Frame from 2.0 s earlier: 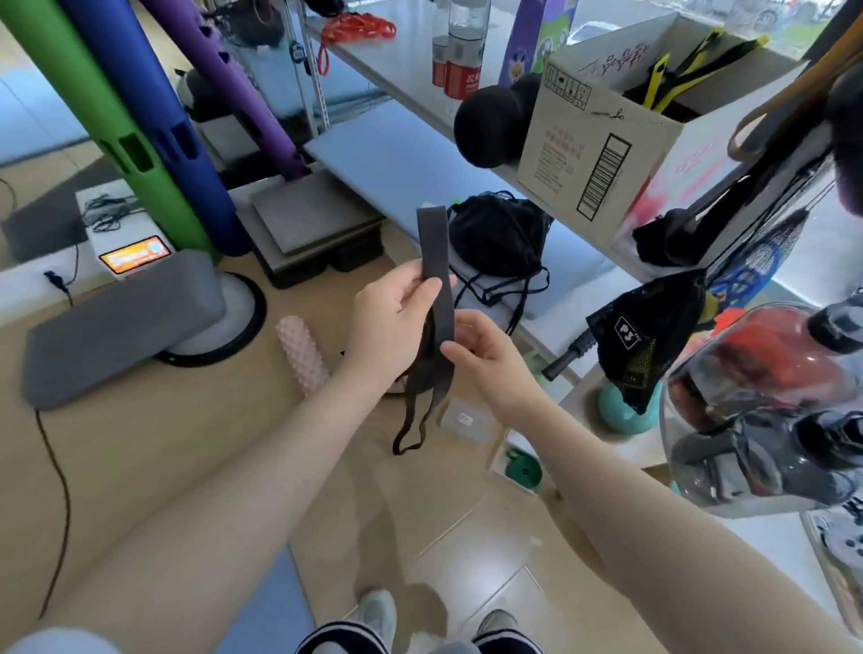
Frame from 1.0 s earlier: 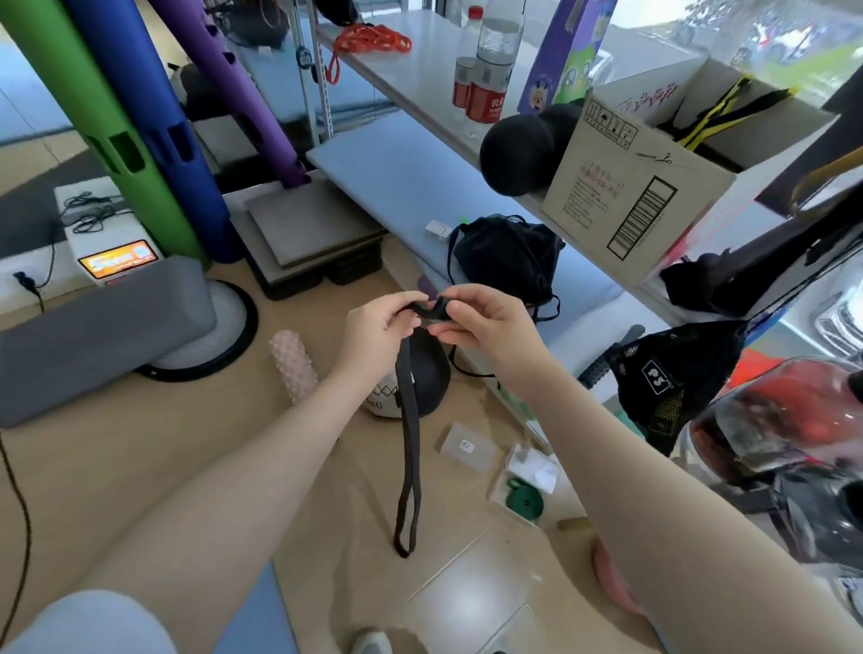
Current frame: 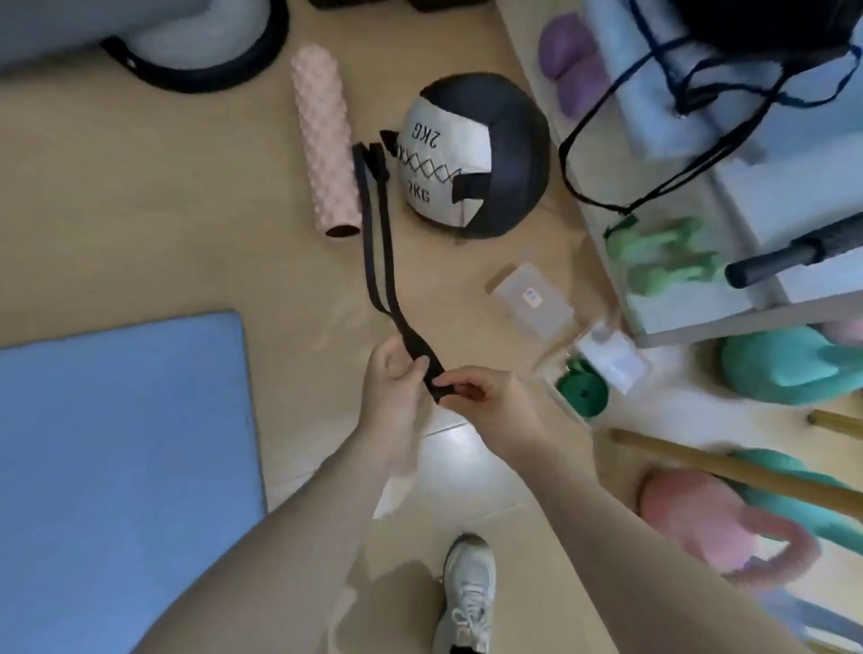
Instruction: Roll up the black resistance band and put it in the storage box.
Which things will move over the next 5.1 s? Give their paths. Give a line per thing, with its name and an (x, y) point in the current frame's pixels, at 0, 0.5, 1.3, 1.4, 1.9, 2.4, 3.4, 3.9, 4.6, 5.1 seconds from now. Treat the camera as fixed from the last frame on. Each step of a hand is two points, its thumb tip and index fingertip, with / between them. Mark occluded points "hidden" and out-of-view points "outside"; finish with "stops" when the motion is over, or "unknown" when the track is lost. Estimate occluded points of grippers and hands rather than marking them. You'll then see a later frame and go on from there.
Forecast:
black resistance band: (396, 310) (414, 391) (431, 360) (423, 369) (410, 403) (403, 410) (408, 421) (409, 419) (412, 425) (415, 429)
left hand: (423, 357)/(409, 337) (460, 459)/(454, 453) (445, 385)/(453, 379) (427, 401)/(436, 397) (439, 438)/(442, 422) (415, 439)/(419, 419) (412, 444)/(419, 435) (404, 428)/(401, 427) (411, 436)/(412, 442) (412, 434)/(413, 423)
right hand: (448, 403)/(434, 385) (472, 484)/(464, 472) (455, 424)/(450, 412) (445, 433)/(440, 423) (447, 429)/(441, 428) (420, 435)/(418, 429) (416, 442)/(416, 439) (414, 424)/(415, 426) (418, 423)/(413, 424) (414, 445)/(415, 418)

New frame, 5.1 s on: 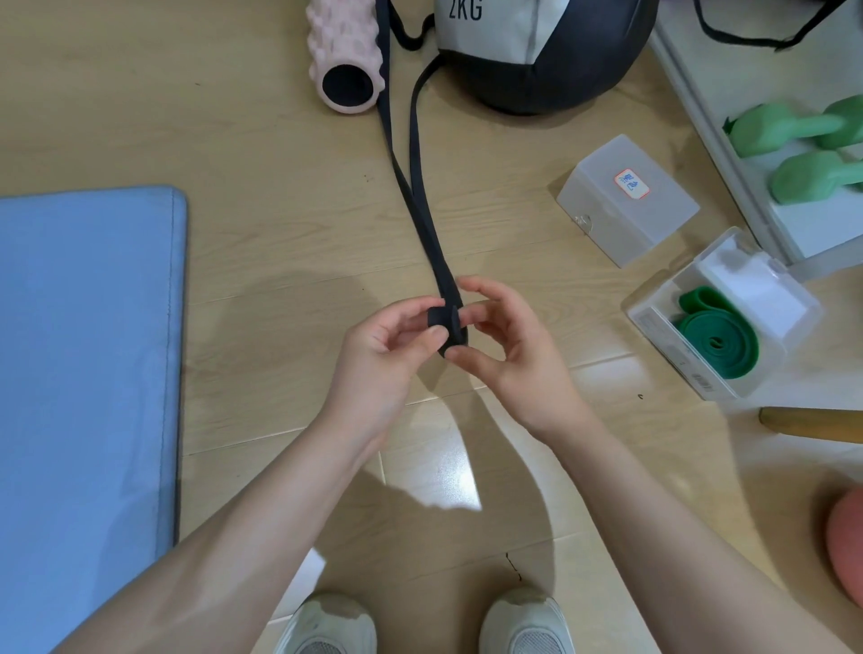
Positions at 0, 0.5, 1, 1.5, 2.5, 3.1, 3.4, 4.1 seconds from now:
black resistance band: (448, 313) (453, 340) (450, 365) (422, 348) (429, 341) (456, 342) (440, 332) (423, 341)
left hand: (440, 329)/(446, 298) (450, 351)/(459, 335) (437, 361)/(434, 351) (430, 360)/(432, 343) (421, 360)/(422, 314) (456, 363)/(463, 324) (445, 345)/(461, 329) (426, 356)/(421, 315)
right hand: (445, 349)/(450, 285) (446, 371)/(443, 328) (437, 393)/(454, 375) (413, 369)/(439, 361) (441, 341)/(429, 353) (483, 337)/(448, 351) (463, 332)/(446, 342) (439, 340)/(425, 350)

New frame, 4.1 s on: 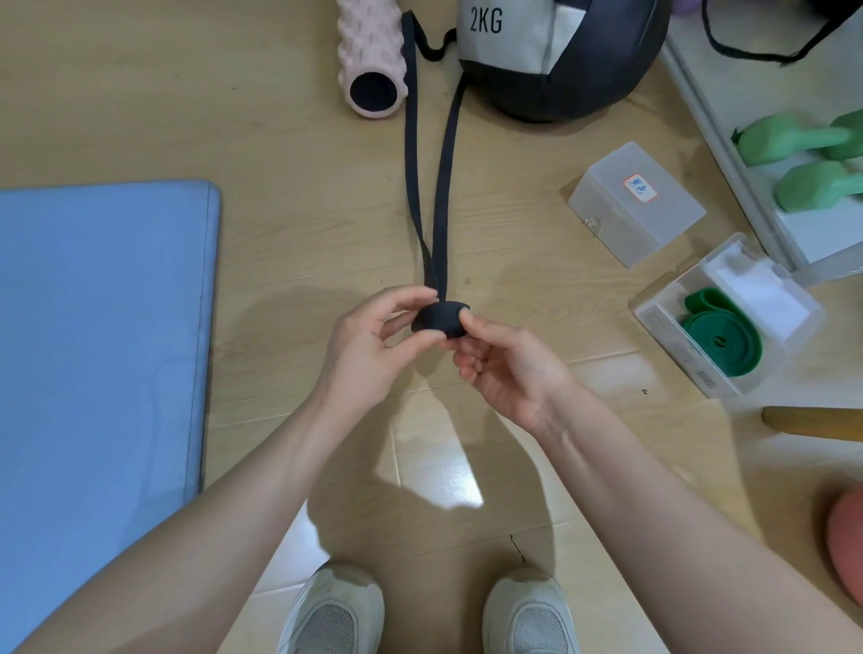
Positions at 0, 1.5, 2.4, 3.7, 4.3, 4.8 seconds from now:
black resistance band: (441, 317) (442, 312) (391, 311) (409, 388) (402, 436) (417, 363)
left hand: (443, 332)/(440, 292) (444, 329)/(435, 283) (392, 317)/(388, 301) (406, 386)/(399, 384) (400, 436)/(396, 427) (420, 374)/(425, 368)
right hand: (455, 317)/(442, 326) (458, 317)/(456, 318) (409, 292)/(397, 318) (431, 413)/(434, 380) (404, 453)/(379, 394) (396, 389)/(436, 347)

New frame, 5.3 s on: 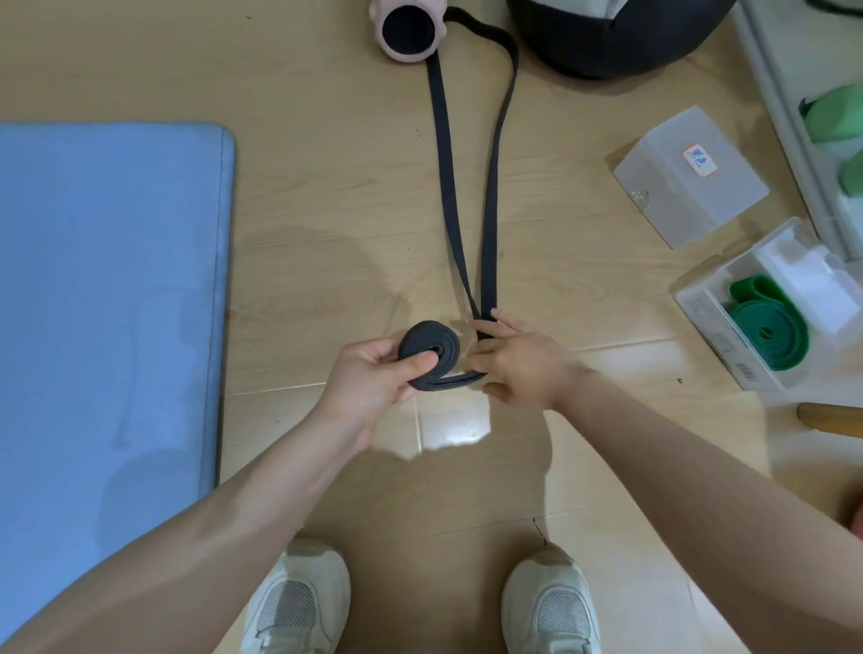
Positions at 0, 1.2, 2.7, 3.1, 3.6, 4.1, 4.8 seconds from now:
black resistance band: (430, 351) (443, 384) (438, 352) (444, 366) (438, 422) (473, 331) (440, 341)
left hand: (434, 355)/(432, 339) (446, 386)/(440, 378) (442, 359)/(438, 359) (445, 375)/(442, 370) (434, 425)/(436, 420) (473, 349)/(474, 339) (438, 350)/(438, 344)
right hand: (481, 380)/(469, 365) (474, 398)/(476, 348) (457, 410)/(452, 375) (479, 396)/(479, 351) (447, 457)/(434, 382) (457, 371)/(501, 303) (465, 396)/(477, 391)

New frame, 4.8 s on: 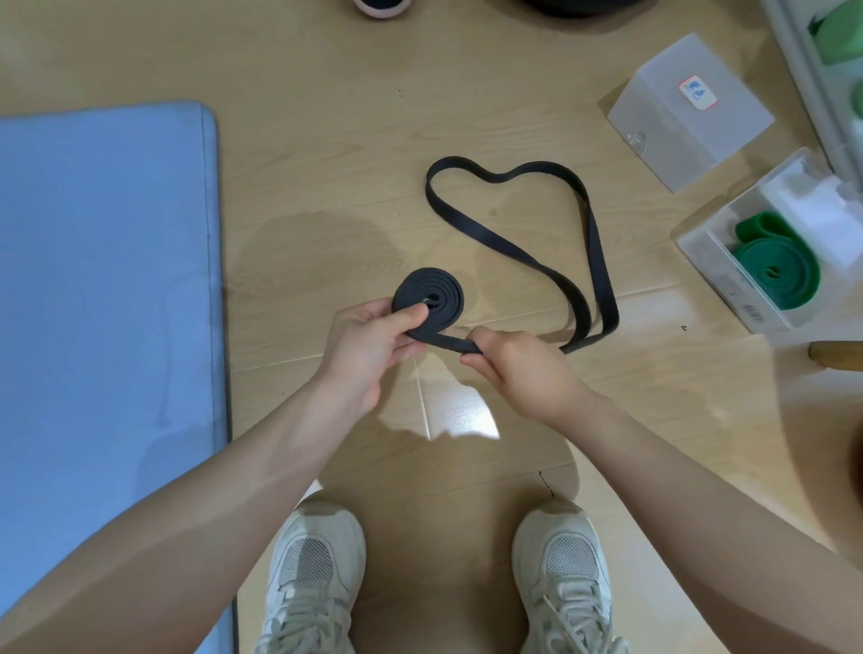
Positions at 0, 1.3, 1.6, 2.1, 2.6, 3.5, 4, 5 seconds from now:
black resistance band: (430, 299) (449, 311) (435, 305) (441, 332) (444, 368) (434, 298) (409, 296) (471, 278)
left hand: (428, 307)/(428, 302) (449, 317)/(444, 317) (433, 313)/(421, 310) (438, 335)/(435, 325) (442, 371)/(443, 358) (421, 306)/(409, 292) (399, 311)/(387, 292) (448, 307)/(450, 307)
right hand: (459, 352)/(472, 348) (421, 348)/(476, 279) (441, 373)/(448, 358) (469, 360)/(468, 275) (453, 409)/(438, 325) (448, 372)/(457, 310) (456, 349)/(461, 326) (445, 328)/(486, 240)

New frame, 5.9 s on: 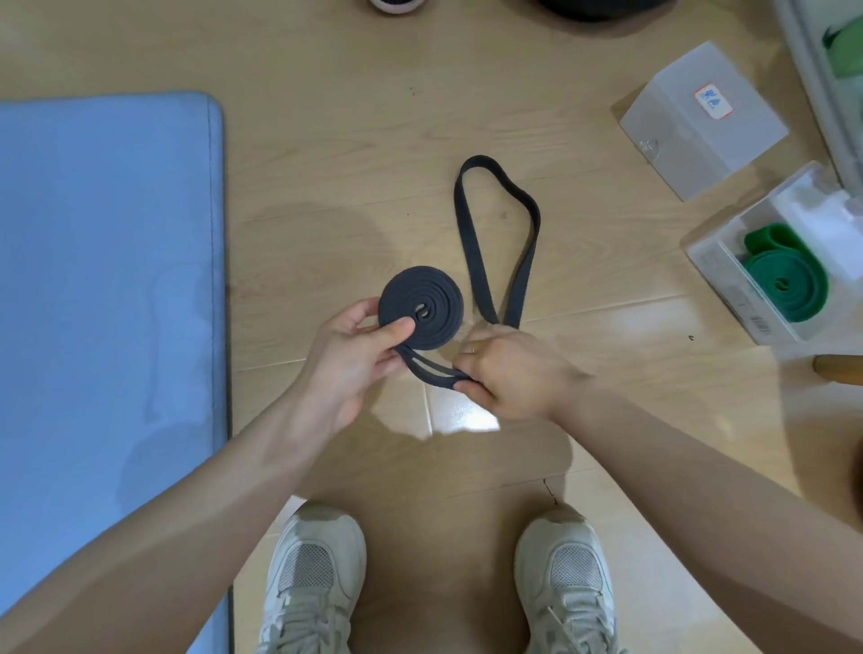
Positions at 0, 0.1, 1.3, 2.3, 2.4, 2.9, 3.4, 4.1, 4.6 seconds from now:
black resistance band: (422, 309) (412, 299) (348, 276) (361, 284) (359, 290) (337, 324) (347, 313) (340, 321) (329, 309)
left hand: (414, 322)/(403, 299) (405, 315)/(397, 291) (339, 281)/(325, 272) (362, 296)/(348, 286) (358, 303)/(344, 292) (335, 335)/(320, 329) (347, 324)/(331, 316) (340, 332)/(326, 324) (329, 321)/(314, 311)
right hand: (457, 382)/(476, 382) (451, 382)/(471, 385) (515, 224)/(514, 208) (668, 390)/(685, 380) (623, 362)/(627, 338) (389, 402)/(392, 340) (631, 378)/(651, 382) (639, 344)/(621, 350) (682, 370)/(682, 359)

